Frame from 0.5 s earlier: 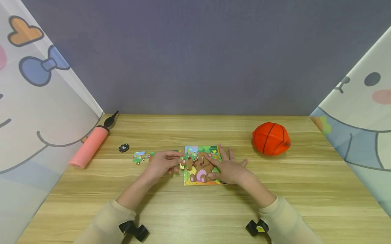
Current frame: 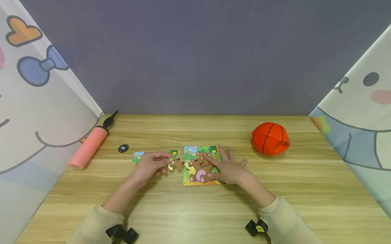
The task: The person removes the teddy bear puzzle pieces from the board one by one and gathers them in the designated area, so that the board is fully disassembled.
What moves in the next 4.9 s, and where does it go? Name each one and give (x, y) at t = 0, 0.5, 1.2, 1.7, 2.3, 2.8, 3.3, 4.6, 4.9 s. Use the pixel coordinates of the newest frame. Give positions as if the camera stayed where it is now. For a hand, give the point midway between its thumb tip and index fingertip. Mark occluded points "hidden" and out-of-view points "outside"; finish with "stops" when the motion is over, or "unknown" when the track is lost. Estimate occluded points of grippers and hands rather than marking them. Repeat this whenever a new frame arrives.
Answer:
brown and yellow bear-arm puzzle piece: (175, 164) (166, 166) (155, 168) (149, 170) (139, 172) stops
left hand: (169, 162) (159, 164) (147, 167) (140, 168) (130, 170) (128, 170) (126, 165) (156, 161) (166, 161)

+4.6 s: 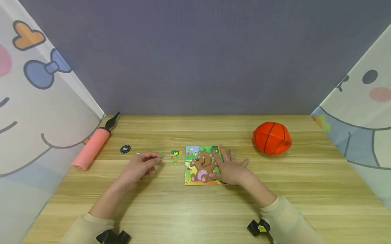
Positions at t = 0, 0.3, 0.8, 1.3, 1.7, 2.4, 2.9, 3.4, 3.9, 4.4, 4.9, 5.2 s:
left hand: (158, 162) (168, 162) (182, 161) (192, 163) (199, 164) (202, 164) (204, 164) (204, 163) (205, 163) (204, 164) (205, 160) (205, 160)

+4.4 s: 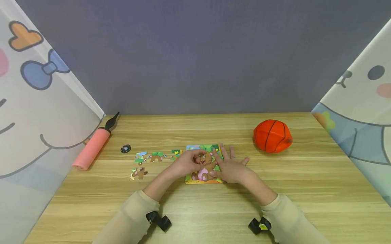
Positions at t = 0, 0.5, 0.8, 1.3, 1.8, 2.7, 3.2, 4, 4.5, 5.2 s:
brown bear-chest puzzle piece: (205, 163) (206, 162) (206, 161) (205, 161) (201, 163) (189, 166) (181, 167) (172, 169) (167, 170) (159, 172)
left hand: (205, 163) (205, 159) (205, 158) (202, 159) (197, 159) (184, 163) (177, 165) (168, 167) (162, 168) (154, 171)

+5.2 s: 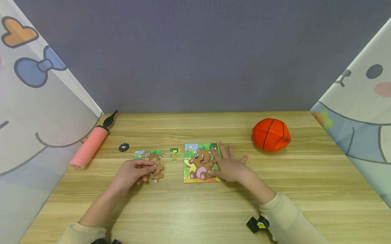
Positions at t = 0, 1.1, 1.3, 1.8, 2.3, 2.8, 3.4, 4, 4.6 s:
left hand: (152, 170) (145, 167) (146, 166) (158, 165) (178, 164) (196, 167) (204, 166) (211, 162) (213, 161)

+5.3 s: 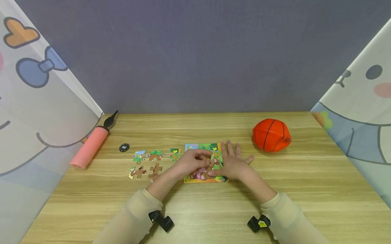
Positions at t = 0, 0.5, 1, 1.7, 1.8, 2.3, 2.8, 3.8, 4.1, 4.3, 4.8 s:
green bear-paw puzzle piece: (214, 162) (215, 161) (214, 160) (207, 158) (206, 158) (199, 160) (193, 162) (180, 165) (177, 166) (176, 167) (175, 168)
left hand: (210, 161) (211, 161) (210, 160) (202, 157) (200, 158) (194, 160) (188, 162) (173, 165) (171, 166) (169, 167) (167, 168)

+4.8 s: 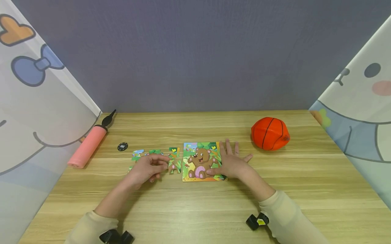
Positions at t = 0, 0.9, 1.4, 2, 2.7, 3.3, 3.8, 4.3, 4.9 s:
left hand: (166, 167) (164, 167) (173, 166) (184, 169) (189, 172) (189, 173) (190, 173) (188, 169) (188, 166)

